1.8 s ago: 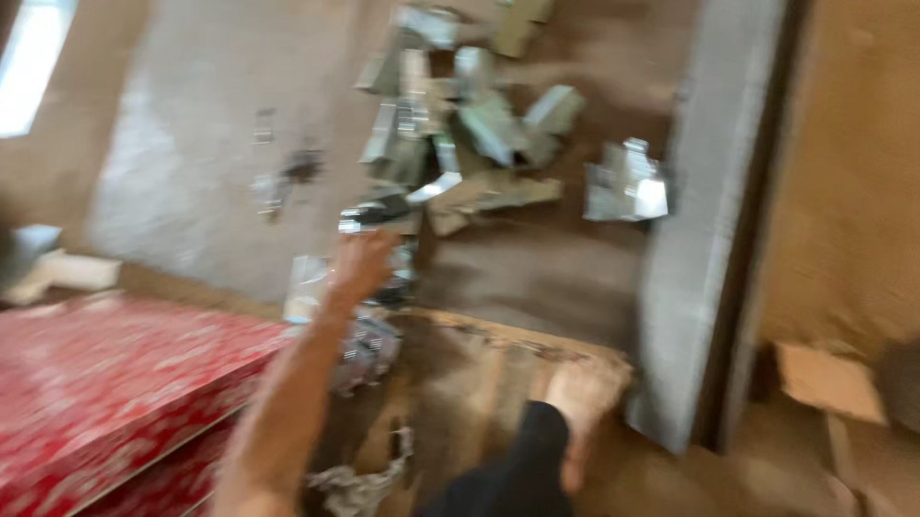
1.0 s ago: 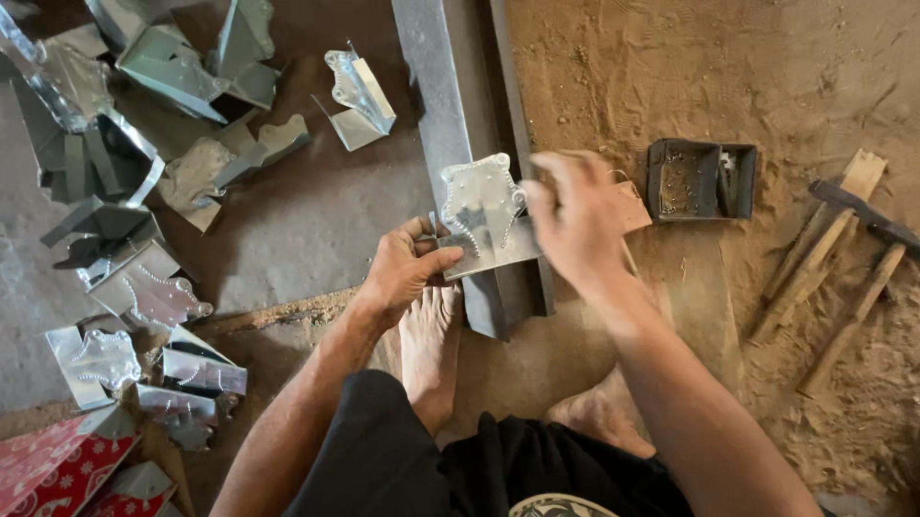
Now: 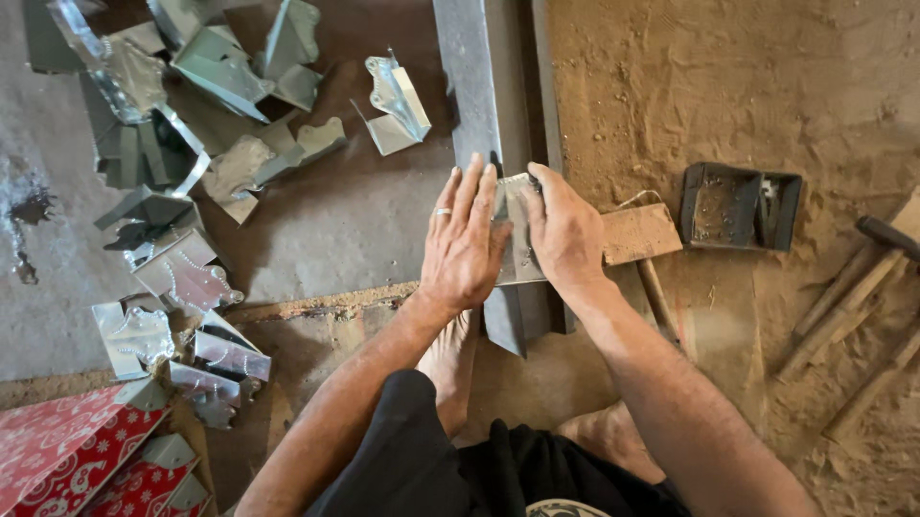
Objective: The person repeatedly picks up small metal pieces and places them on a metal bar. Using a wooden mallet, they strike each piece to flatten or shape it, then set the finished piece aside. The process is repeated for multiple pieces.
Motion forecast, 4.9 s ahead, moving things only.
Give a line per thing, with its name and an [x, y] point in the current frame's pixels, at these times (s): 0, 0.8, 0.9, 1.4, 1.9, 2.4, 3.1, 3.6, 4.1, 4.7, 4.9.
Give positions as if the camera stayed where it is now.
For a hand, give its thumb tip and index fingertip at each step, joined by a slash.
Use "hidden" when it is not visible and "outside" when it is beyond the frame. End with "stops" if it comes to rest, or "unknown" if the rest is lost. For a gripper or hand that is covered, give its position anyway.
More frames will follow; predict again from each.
wooden mallet: [638, 234] [638, 234] [638, 234] [638, 223] [590, 135] [814, 170] [592, 224] [603, 200] [692, 57] [617, 172] outside
scalloped sheet-metal corner piece: [515, 230] [517, 250] [509, 250] [501, 186] [500, 184] [503, 185] [431, 217] [482, 178] [493, 175] stops
left hand: [506, 227]/[488, 168] [515, 260]/[480, 191] [504, 257]/[464, 186] [513, 198]/[471, 157] [494, 209]/[479, 180] [495, 209]/[479, 181] [414, 187]/[448, 106] [509, 140]/[453, 124] [472, 121]/[460, 137] stops
right hand: [524, 189]/[535, 166] [562, 176]/[557, 165] [581, 186]/[575, 177] [655, 325]/[676, 323] [625, 249]/[611, 264] [620, 286]/[611, 297] [588, 321]/[595, 328] [613, 304]/[614, 315] [612, 239]/[604, 254] [617, 289]/[625, 287] [687, 304]/[687, 294]

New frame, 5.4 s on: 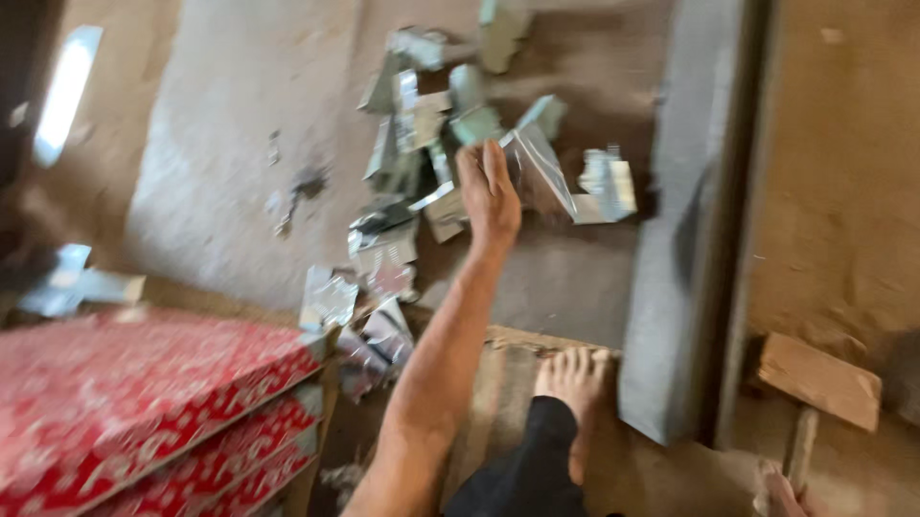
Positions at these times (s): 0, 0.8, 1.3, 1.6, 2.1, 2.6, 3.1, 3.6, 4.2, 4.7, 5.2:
wooden mallet: [819, 382] [813, 378] [826, 379] [836, 380] [836, 380] [836, 380] [839, 376] outside outside [797, 356] [786, 358]
scalloped sheet-metal corner piece: [542, 172] [494, 177] stops
scalloped sheet-metal corner piece: [385, 266] [501, 195] [689, 312] [678, 315] [687, 319] [681, 315] [680, 289] [687, 285] [680, 281] [660, 278] [668, 281]
left hand: [494, 149]/[486, 152] [469, 219]/[458, 199] [649, 328]/[648, 316] [656, 331]/[651, 305] [697, 313]/[688, 251] [713, 325]/[681, 246] [693, 279]/[663, 259] [675, 266]/[664, 264] [672, 264]/[659, 259] [650, 322]/[651, 271] [735, 252]/[746, 216]
right hand: [759, 436]/[774, 426] [783, 476]/[784, 503] [808, 345]/[831, 328] [706, 282]/[738, 259] [719, 276]/[735, 260] [709, 277]/[707, 257] [823, 483]/[861, 493] [800, 371]/[802, 376] [813, 414]/[811, 412] [762, 459]/[774, 470] [754, 468]/[774, 478]

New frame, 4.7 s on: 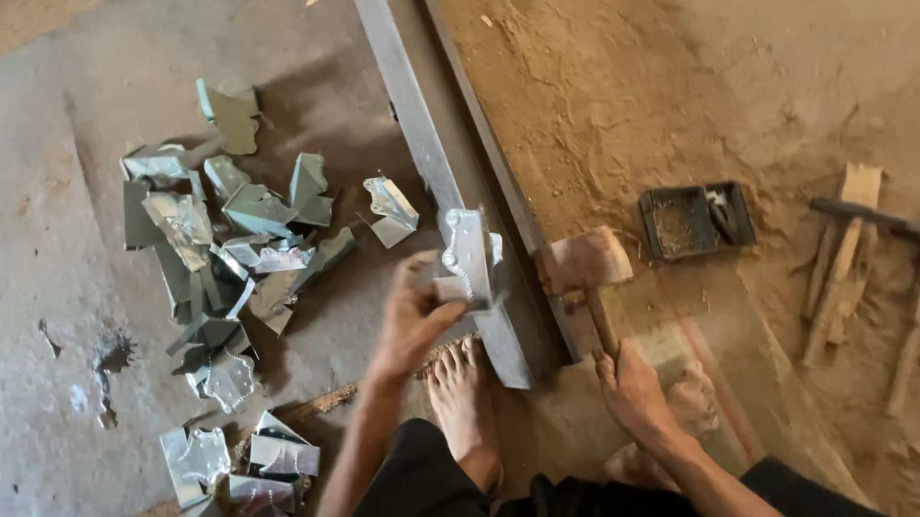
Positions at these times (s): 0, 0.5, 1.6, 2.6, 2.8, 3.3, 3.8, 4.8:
wooden mallet: [584, 261] [582, 267] [561, 216] [530, 197] [525, 194] [615, 278] stops
scalloped sheet-metal corner piece: [467, 258] [480, 256] [490, 257] [277, 211] [321, 120] stops
scalloped sheet-metal corner piece: [285, 454] [285, 454] [285, 454] hidden hidden [232, 414] [494, 289] [495, 289]
left hand: [455, 305]/[438, 262] [483, 215]/[474, 185] [443, 210]/[446, 217] [171, 315]/[145, 317] [206, 369]/[171, 386] [215, 422]/[208, 416] [488, 264]/[472, 244] [475, 284]/[454, 248]
right hand: [605, 352]/[619, 354] [608, 362]/[624, 359] [592, 303]/[594, 302] [561, 284]/[568, 285] [533, 281]/[540, 277] [607, 314]/[614, 302] [483, 253]/[492, 223] [495, 255]/[499, 234]

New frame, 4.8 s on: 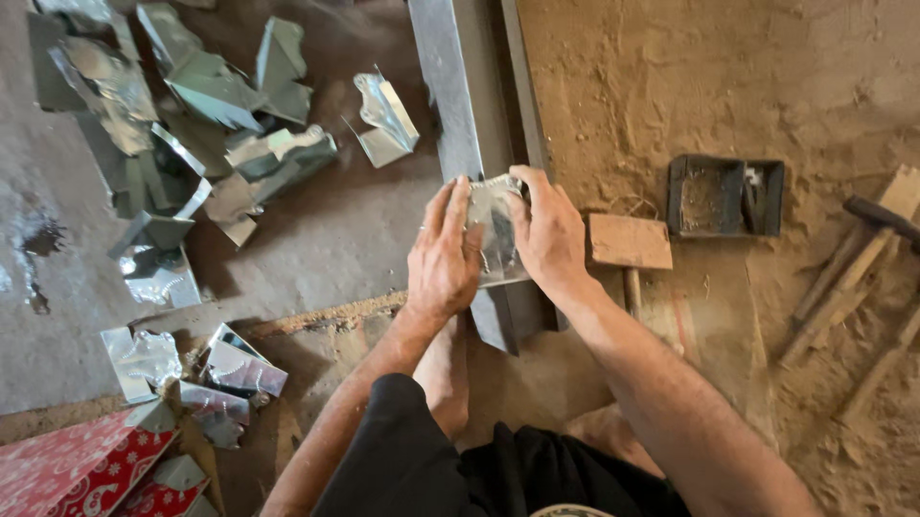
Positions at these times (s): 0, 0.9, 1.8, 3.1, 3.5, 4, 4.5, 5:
wooden mallet: [630, 241] [630, 241] [581, 59] [566, 187] [596, 227] [594, 229] [593, 222] [743, 83]
scalloped sheet-metal corner piece: [496, 233] [500, 233] [501, 188] [489, 185] [454, 185] [451, 222] [486, 187] [476, 176]
left hand: [477, 226]/[460, 179] [509, 233]/[462, 176] [470, 172]/[462, 182] [461, 172]/[450, 168] [421, 241]/[391, 141] [434, 202]/[465, 174] [492, 139]/[431, 123] [449, 105]/[450, 130]
right hand: [507, 196]/[517, 170] [525, 212]/[515, 180] [568, 231]/[580, 239] [576, 315]/[591, 314] [589, 334]/[603, 339] [590, 336]/[607, 341] [593, 331]/[606, 333] [657, 262]/[658, 271]

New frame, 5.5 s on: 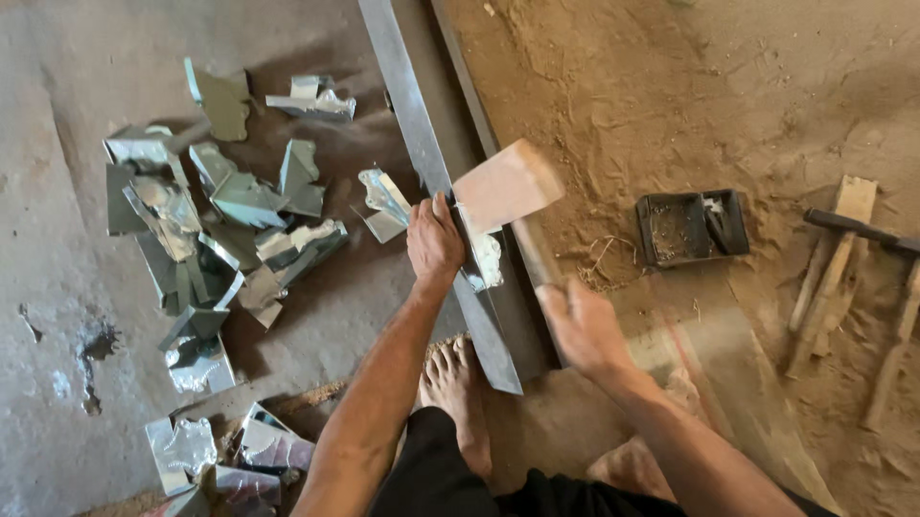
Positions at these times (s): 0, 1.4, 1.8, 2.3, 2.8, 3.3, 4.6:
wooden mallet: [507, 187] [533, 282] [537, 277] [606, 257] [585, 271] [585, 271] [607, 272]
scalloped sheet-metal corner piece: [482, 251] [277, 225] [245, 255] stops
scalloped sheet-metal corner piece: [201, 369] [201, 369] [195, 363] [106, 397] [493, 285] [484, 291] [488, 280]
left hand: [440, 195]/[442, 208] [200, 261]/[184, 258] [218, 361]/[188, 385] [136, 397]/[125, 389] [474, 295]/[481, 282] [467, 294]/[438, 251] [481, 296]/[466, 274]
right hand: [554, 291]/[561, 297] [555, 326]/[558, 332] [566, 319]/[566, 332] [622, 347]/[628, 371] [545, 264]/[553, 249] [482, 266]/[494, 237] [640, 350]/[653, 334]

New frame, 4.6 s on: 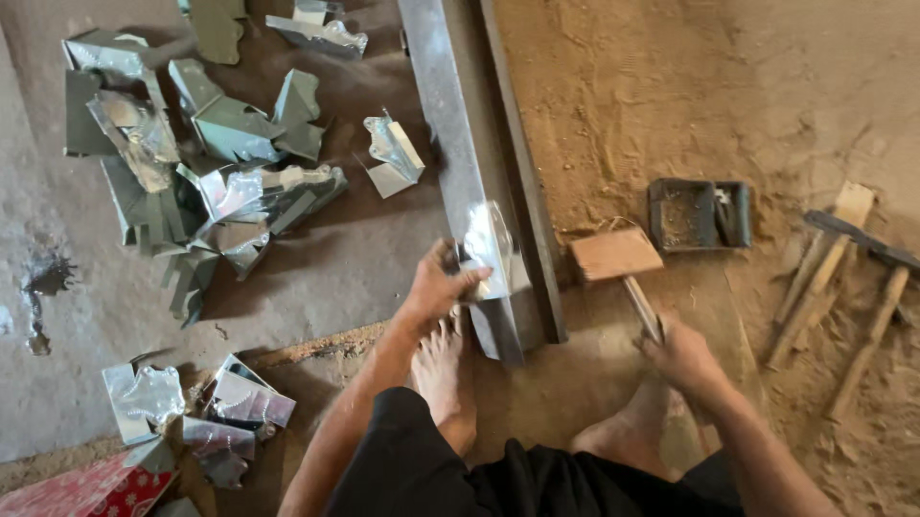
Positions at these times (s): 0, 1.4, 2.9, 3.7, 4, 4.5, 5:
wooden mallet: [615, 254] [548, 207] [670, 159] [635, 180] [591, 233] [612, 238] [627, 241]
scalloped sheet-metal corner piece: [492, 250] [488, 228] [478, 228] [489, 221] [483, 223] [334, 185] [412, 205]
left hand: [485, 266]/[469, 241] [479, 248]/[464, 227] [490, 189]/[449, 188] [463, 182]/[454, 195] [461, 177]/[452, 186] [219, 287]/[182, 271] [280, 411]/[282, 396]
right hand: [634, 336]/[648, 321] [581, 280]/[578, 282] [641, 297]/[636, 307] [623, 320]/[608, 315] [612, 330]/[603, 329] unknown

